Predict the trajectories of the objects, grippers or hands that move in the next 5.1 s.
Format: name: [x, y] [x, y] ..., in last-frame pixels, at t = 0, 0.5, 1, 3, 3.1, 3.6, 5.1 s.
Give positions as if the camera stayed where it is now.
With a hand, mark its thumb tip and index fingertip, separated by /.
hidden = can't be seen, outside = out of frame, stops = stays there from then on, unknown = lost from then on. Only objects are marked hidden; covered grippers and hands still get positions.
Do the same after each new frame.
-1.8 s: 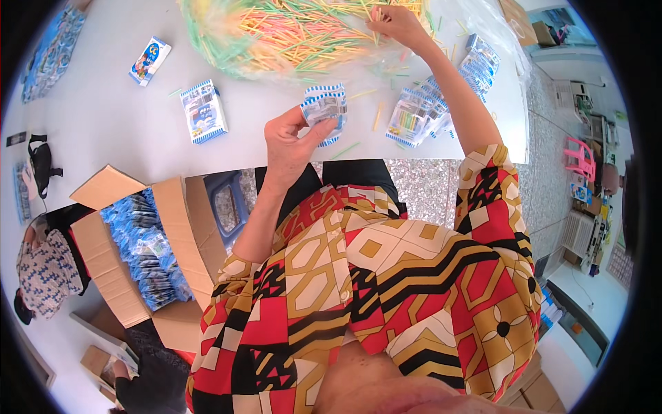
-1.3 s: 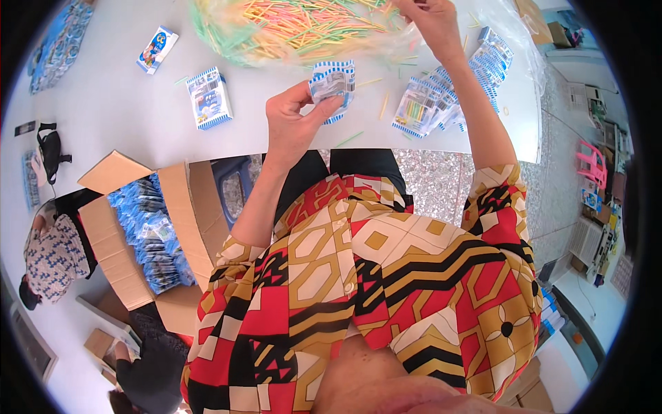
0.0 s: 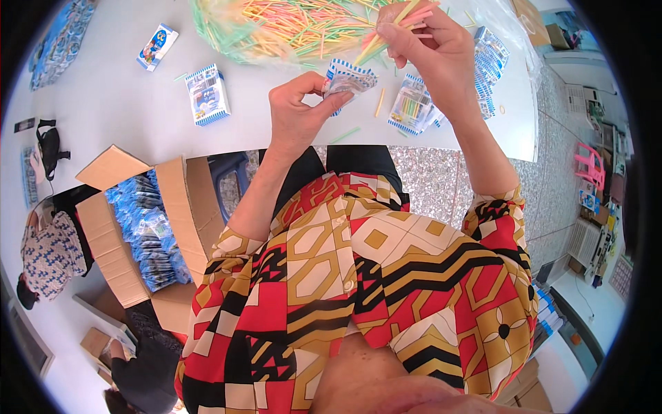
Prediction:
clear pouch with blue striped edges: [348, 82] [341, 78] [346, 81] [347, 88] [346, 87] [350, 73] [329, 85]
bunch of colorful candy sticks: [391, 31] [392, 88] [403, 92] [378, 84] [373, 79] [355, 58] [329, 68]
left hand: [346, 96]/[335, 94] [344, 90]/[335, 91] [350, 94]/[341, 98] [350, 99]/[341, 98] [350, 99]/[342, 96] [348, 89]/[345, 79] [328, 94]/[327, 84]
right hand: [387, 26]/[402, 37] [374, 74]/[376, 66] [386, 86]/[385, 76] [365, 89]/[366, 75] [363, 87]/[360, 76] [361, 39]/[351, 42] [374, 104]/[370, 101]

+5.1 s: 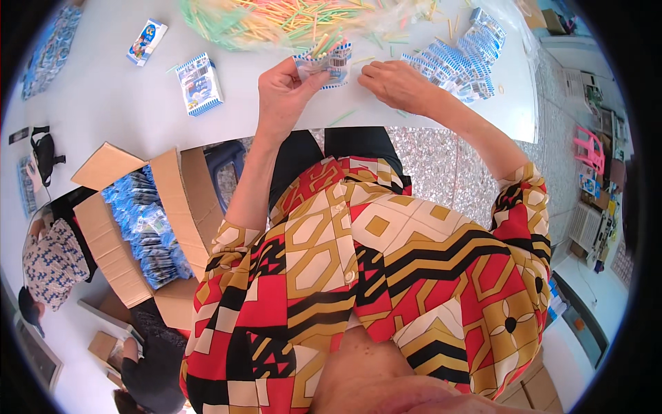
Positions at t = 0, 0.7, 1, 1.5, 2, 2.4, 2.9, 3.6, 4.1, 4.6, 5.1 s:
clear pouch with blue striped edges: [326, 66] [341, 67] [334, 63] [350, 65] [392, 87] [398, 85] [401, 77] hidden hidden hidden hidden
bunch of colorful candy sticks: [325, 50] [343, 58] [334, 52] [351, 64] [387, 94] [396, 89] [403, 83] hidden hidden hidden hidden
stack of filled blue and white candy pouches: [445, 70] [445, 70] [445, 70] [445, 70] [445, 70] [445, 70] [445, 70] [429, 64] [422, 58] [423, 57] [416, 49]
left hand: [325, 76]/[324, 66] [336, 77]/[338, 67] [329, 74]/[331, 63] [328, 65]/[328, 59] [374, 76]/[374, 77] [392, 92]/[373, 55] [404, 76]/[394, 49] [410, 44]/[391, 24] [402, 38]/[387, 23] [404, 39]/[396, 29] [408, 32]/[395, 16]
right hand: [373, 86]/[369, 83] [361, 32]/[362, 19] [378, 37]/[366, 20] [380, 61]/[377, 54] [413, 85]/[413, 80] [421, 86]/[420, 83] [418, 82]/[426, 77] [458, 76]/[482, 75] [448, 63]/[457, 59] [437, 59]/[444, 44] [435, 47]/[432, 33]

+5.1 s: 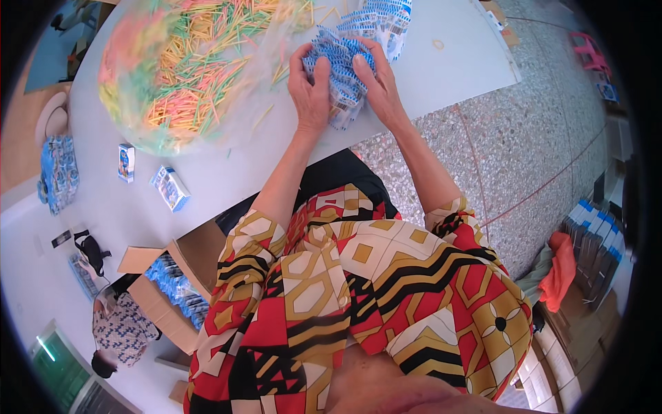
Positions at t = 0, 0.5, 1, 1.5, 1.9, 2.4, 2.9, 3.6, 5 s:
stack of filled blue and white candy pouches: [339, 72] [343, 74] [350, 71] [333, 73] [327, 68] [326, 72] [327, 76] [331, 84] [321, 76]
left hand: [324, 60]/[308, 48] [328, 62]/[310, 47] [311, 50]/[321, 42] [318, 61]/[311, 54] [315, 48]/[311, 56] [308, 49]/[309, 54] [343, 109]/[320, 56] [344, 119]/[316, 63] [350, 100]/[316, 62]
right hand: [355, 59]/[349, 44] [367, 49]/[341, 40] [397, 87]/[389, 52] [357, 66]/[345, 39] [384, 75]/[373, 44] [340, 97]/[345, 83] [334, 91]/[362, 40] [348, 113]/[349, 56] [341, 89]/[343, 53]

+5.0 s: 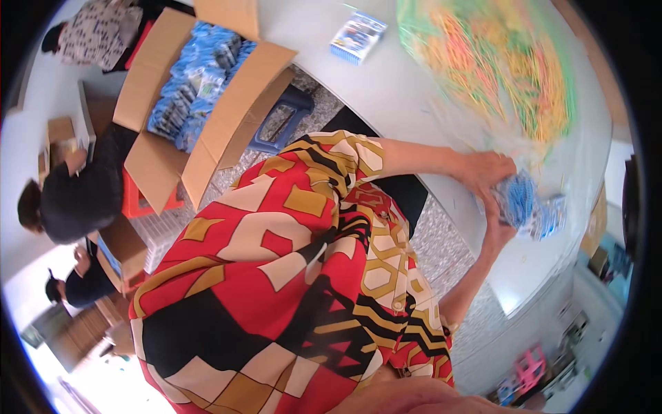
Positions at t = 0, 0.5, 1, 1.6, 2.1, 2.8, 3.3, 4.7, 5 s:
stack of filled blue and white candy pouches: [515, 201] [454, 63] [189, 91] [219, 83] [213, 85] [203, 89] [199, 85] hidden hidden
left hand: [490, 215]/[509, 179] [438, 102]/[431, 39] [195, 101]/[189, 87] [219, 98]/[206, 72] [215, 92]/[208, 78] [199, 91]/[198, 81] [218, 97]/[194, 91] [159, 100]/[140, 99] [355, 64]/[359, 45]
right hand: [489, 199]/[511, 193] [436, 103]/[450, 68] [242, 55]/[237, 39] [244, 61]/[250, 55] [213, 51]/[223, 48] [220, 95]/[205, 94] [218, 94]/[204, 89] [502, 183]/[506, 171] [525, 199]/[532, 196]

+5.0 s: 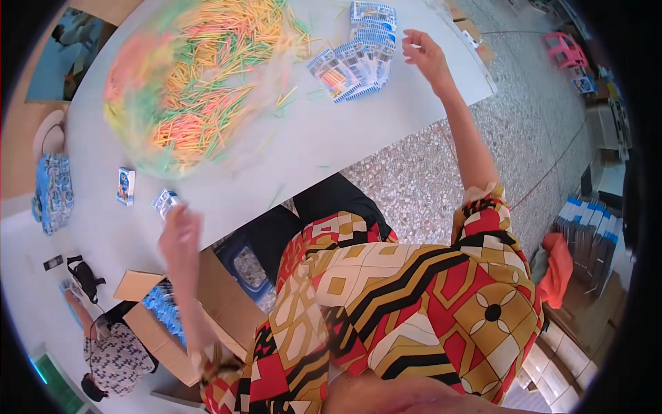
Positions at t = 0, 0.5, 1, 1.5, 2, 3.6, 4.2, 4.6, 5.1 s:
stack of filled blue and white candy pouches: [359, 58] [363, 44] [372, 45] [379, 47] [377, 49] [356, 81] [350, 90] stops
left hand: [196, 217]/[185, 205] [332, 81]/[308, 75] [355, 74]/[328, 59] [363, 78]/[345, 52] [372, 83]/[338, 36] [306, 60]/[341, 60] [290, 77]/[335, 74] [317, 88]/[332, 76] [367, 115]/[344, 77]
right hand: [407, 50]/[407, 37] [400, 40]/[404, 38] [385, 27]/[389, 31] [389, 25]/[384, 20] [400, 42]/[384, 35] [356, 119]/[362, 72] [353, 123]/[353, 74] [351, 126]/[354, 77] [363, 121]/[358, 92]

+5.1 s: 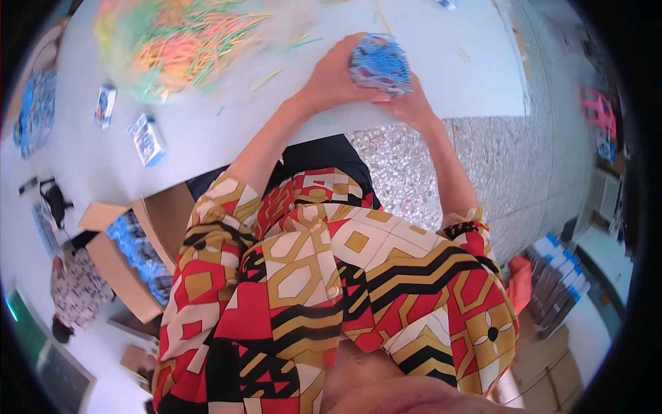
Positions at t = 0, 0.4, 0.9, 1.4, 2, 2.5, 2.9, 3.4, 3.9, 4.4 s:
stack of filled blue and white candy pouches: [380, 65] [366, 56] [136, 161] [165, 264] [162, 263] [154, 254] stops
clear pouch with blue striped edges: [146, 139] [146, 139] [146, 139] [146, 139] [146, 139] [146, 139] [146, 139] [146, 139] [162, 106] [156, 110]
left hand: [385, 97]/[374, 47] [371, 97]/[335, 47] [153, 184]/[133, 158] [171, 265]/[162, 260] [173, 266]/[149, 267] [182, 255]/[170, 237] [166, 265]/[158, 251] [155, 130]/[139, 124] [183, 112]/[161, 112] [180, 113]/[148, 111]
right hand: [374, 96]/[380, 65] [354, 88]/[354, 63] [180, 147]/[152, 115] [233, 111]/[214, 104] [254, 111]/[242, 107] [269, 109]/[260, 103] [259, 114]/[247, 107] [176, 95]/[163, 78] [172, 92]/[158, 80] [163, 97]/[157, 90]

